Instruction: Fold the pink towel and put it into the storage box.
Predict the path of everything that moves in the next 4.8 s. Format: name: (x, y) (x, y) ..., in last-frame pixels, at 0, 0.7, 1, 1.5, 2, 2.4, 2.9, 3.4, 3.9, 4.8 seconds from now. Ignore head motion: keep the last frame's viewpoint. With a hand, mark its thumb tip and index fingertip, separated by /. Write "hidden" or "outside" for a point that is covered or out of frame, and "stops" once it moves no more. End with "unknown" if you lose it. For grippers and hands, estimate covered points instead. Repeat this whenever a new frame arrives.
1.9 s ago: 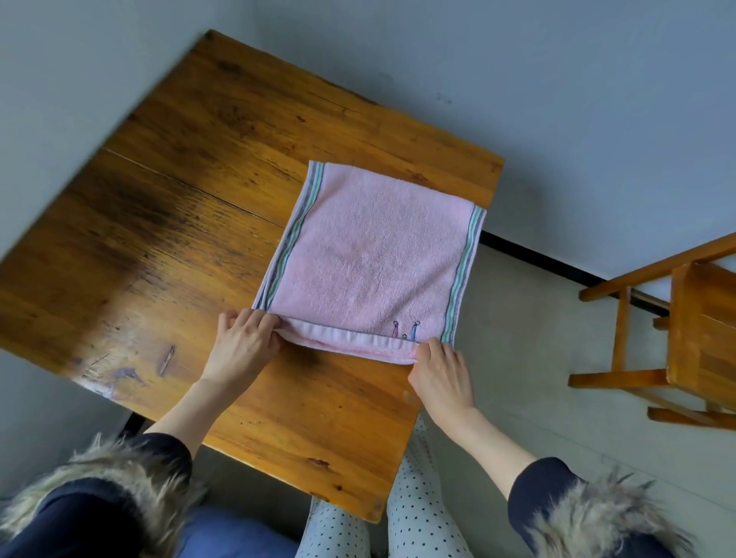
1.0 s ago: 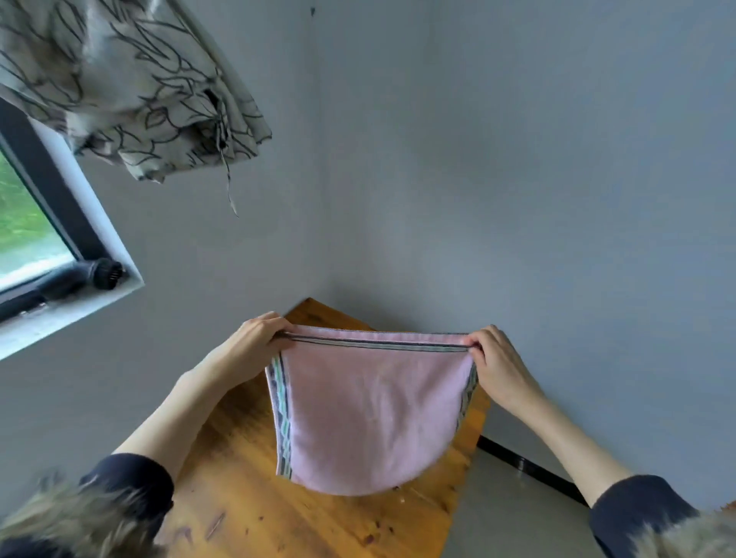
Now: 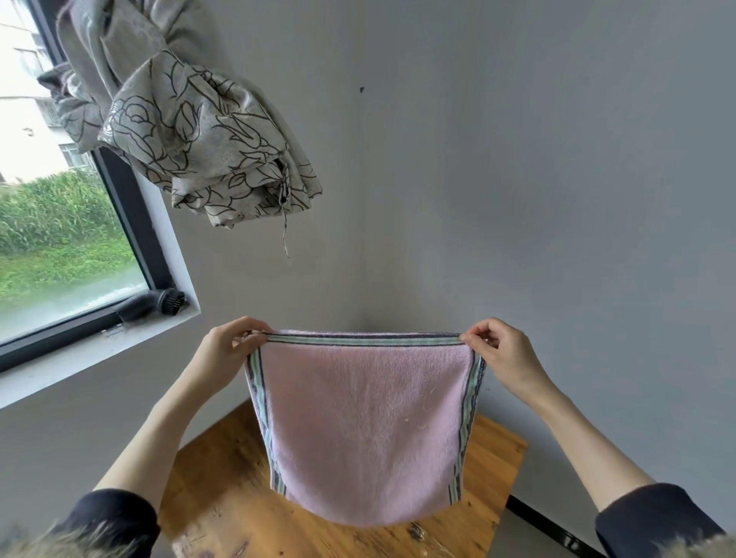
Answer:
pink towel: (366, 423) (348, 414) (337, 431) (330, 402) outside outside (359, 551) stops
left hand: (262, 337)/(272, 336) (247, 356)/(250, 355) (240, 376)/(243, 371) (235, 409)/(241, 404) outside outside (278, 517)/(283, 521) (284, 514)/(280, 512) outside/(341, 552) (318, 549)/(315, 524)
right hand: (459, 335)/(464, 339) (444, 350)/(438, 344) (417, 344)/(415, 349) (417, 371)/(414, 373) outside (447, 533)/(446, 541) (420, 479)/(418, 482) (417, 484)/(415, 485) outside/(375, 536) (389, 534)/(392, 500)

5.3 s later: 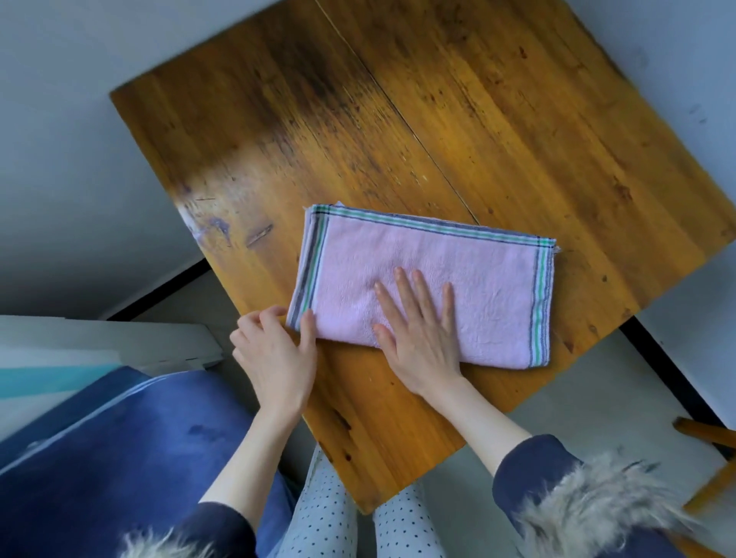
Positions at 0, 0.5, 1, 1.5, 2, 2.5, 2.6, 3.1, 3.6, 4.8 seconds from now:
pink towel: (425, 288) (409, 265) (408, 261) (460, 266) (467, 265) (468, 269) (467, 269) (479, 272) (479, 272) (471, 282)
left hand: (306, 311)/(281, 312) (290, 278)/(269, 291) (310, 236)/(305, 256) (498, 311)/(490, 284) (506, 320)/(510, 295) (507, 338)/(513, 340) (506, 340)/(511, 343) (455, 302)/(464, 267) (462, 285)/(465, 247) (434, 267)/(420, 254)
right hand: (379, 322)/(384, 281) (360, 297)/(366, 254) (393, 302)/(401, 264) (546, 309)/(522, 307) (529, 233)/(520, 227) (530, 248)/(530, 233) (529, 251)/(531, 235) (517, 266)/(509, 244) (501, 278)/(505, 238) (511, 286)/(518, 283)

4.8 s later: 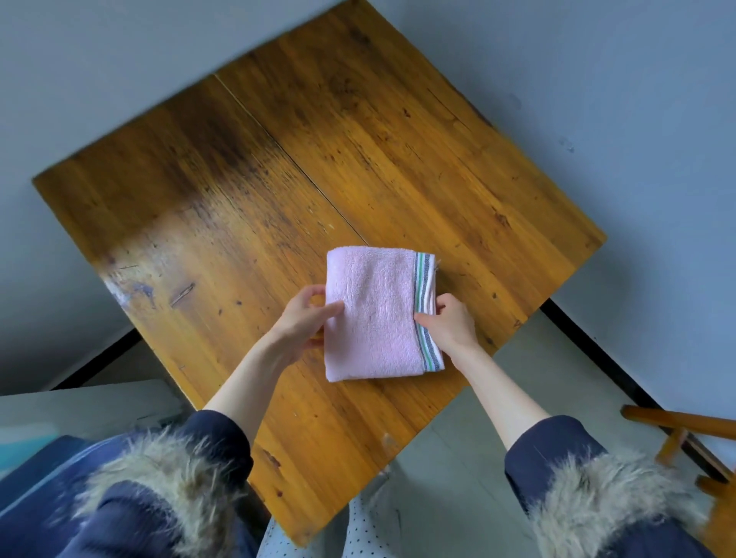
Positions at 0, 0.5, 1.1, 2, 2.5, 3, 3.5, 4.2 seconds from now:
pink towel: (381, 313) (348, 374) outside outside outside outside outside outside
left hand: (343, 305)/(334, 293) (294, 377)/(287, 362) outside outside outside outside outside outside
right hand: (415, 312)/(423, 308) (391, 333)/(385, 330) outside outside outside outside outside outside

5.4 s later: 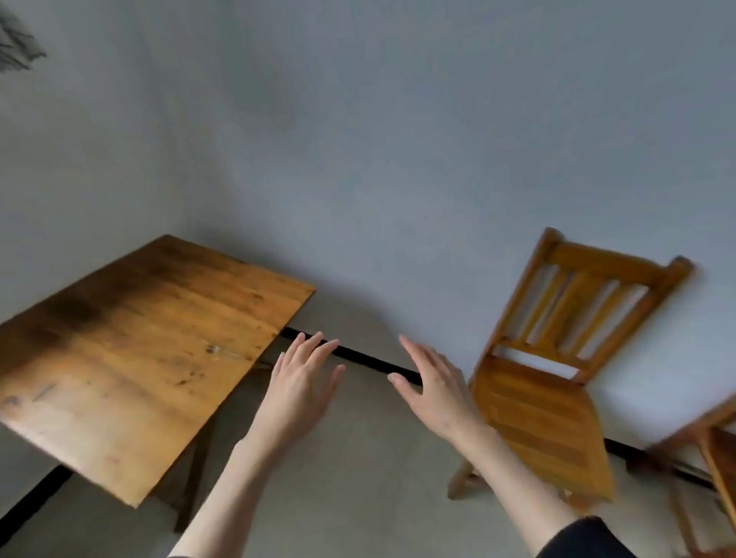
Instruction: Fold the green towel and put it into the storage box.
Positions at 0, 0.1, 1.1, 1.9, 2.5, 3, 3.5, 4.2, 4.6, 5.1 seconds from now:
green towel: hidden outside outside outside outside outside outside outside outside (563, 498)
left hand: (340, 365)/(335, 334) (418, 369)/(412, 339) outside outside outside outside outside outside outside (591, 523)/(586, 529)
right hand: (390, 370)/(399, 331) (468, 384)/(479, 345) outside outside outside outside outside outside outside (654, 371)/(651, 376)

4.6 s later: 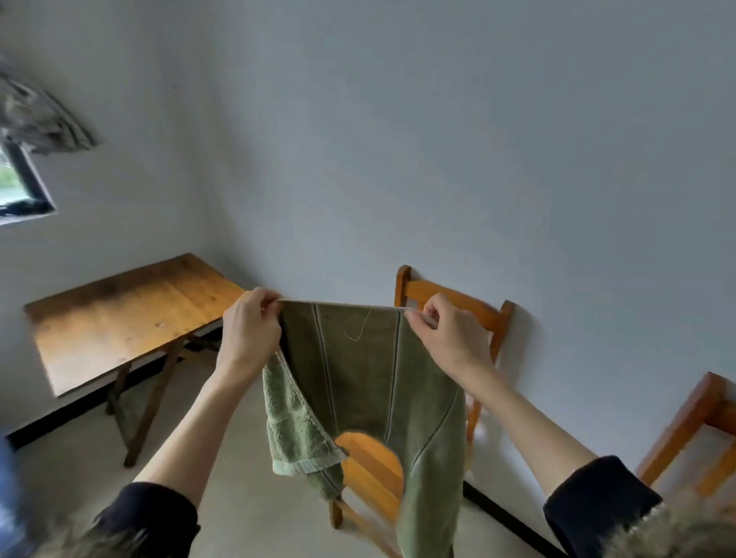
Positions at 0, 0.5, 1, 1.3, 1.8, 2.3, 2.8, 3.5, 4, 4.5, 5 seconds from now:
green towel: (366, 391) (140, 395) (89, 347) (105, 324) (107, 321) (111, 321) (136, 332) (149, 348) (121, 339) (137, 345) (137, 345)
left hand: (272, 297)/(281, 296) (22, 340)/(22, 344) outside outside (28, 304)/(28, 304) (45, 291)/(44, 291) (71, 297)/(74, 298) (94, 336)/(93, 336) (4, 336)/(9, 336) (40, 341)/(40, 336) (40, 336)/(35, 331)
right hand: (408, 308)/(427, 327) (206, 318)/(207, 323) (134, 270)/(156, 276) (144, 264)/(158, 266) (144, 263)/(148, 265) (143, 257)/(148, 260) (151, 276)/(154, 273) (115, 329)/(121, 317) (113, 329)/(120, 316) (102, 327)/(110, 316) (96, 324)/(105, 315)

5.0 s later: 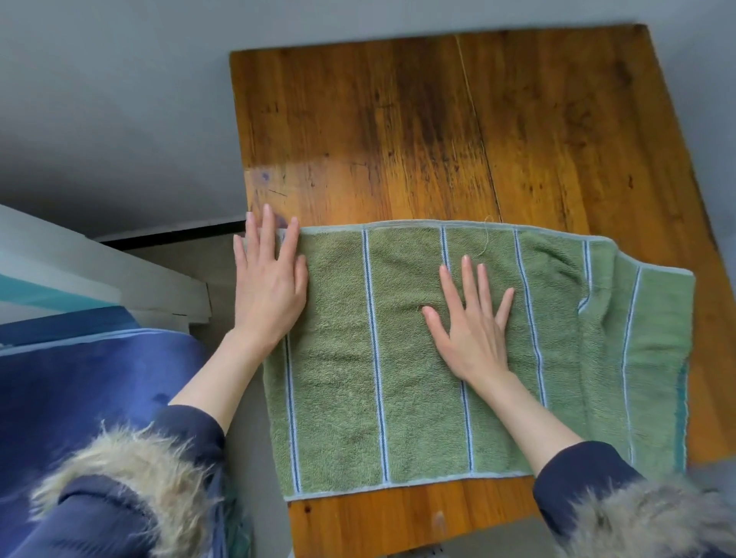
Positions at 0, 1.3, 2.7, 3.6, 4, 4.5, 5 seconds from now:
green towel: (460, 357) (460, 357) (606, 362) (628, 408) (562, 438) (506, 384) (494, 372)
left hand: (301, 256)/(291, 220) (646, 346)/(659, 321) outside outside (601, 322)/(629, 331) (357, 355)/(381, 365) (331, 366)/(357, 372)
right hand: (428, 303)/(448, 262) (676, 374)/(673, 348) outside outside outside outside (397, 553)/(431, 531)

